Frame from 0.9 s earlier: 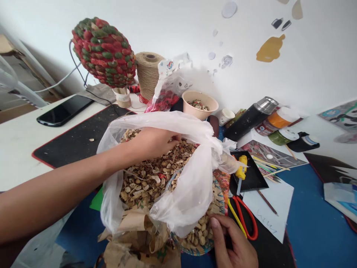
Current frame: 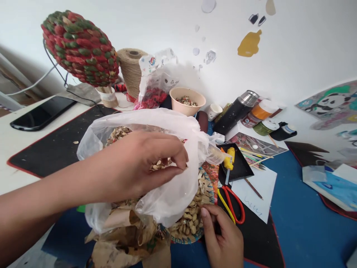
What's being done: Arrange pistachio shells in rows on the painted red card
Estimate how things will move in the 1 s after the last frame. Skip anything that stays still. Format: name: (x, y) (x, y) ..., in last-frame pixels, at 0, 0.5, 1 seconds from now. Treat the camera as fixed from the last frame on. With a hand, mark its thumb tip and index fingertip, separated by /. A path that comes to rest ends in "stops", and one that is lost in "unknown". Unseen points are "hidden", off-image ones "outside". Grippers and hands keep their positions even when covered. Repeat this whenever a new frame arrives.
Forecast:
pistachio shell: (186, 165) (152, 146) hidden
left hand: (181, 165)/(178, 173) (150, 147)/(148, 149) (150, 147)/(154, 149)

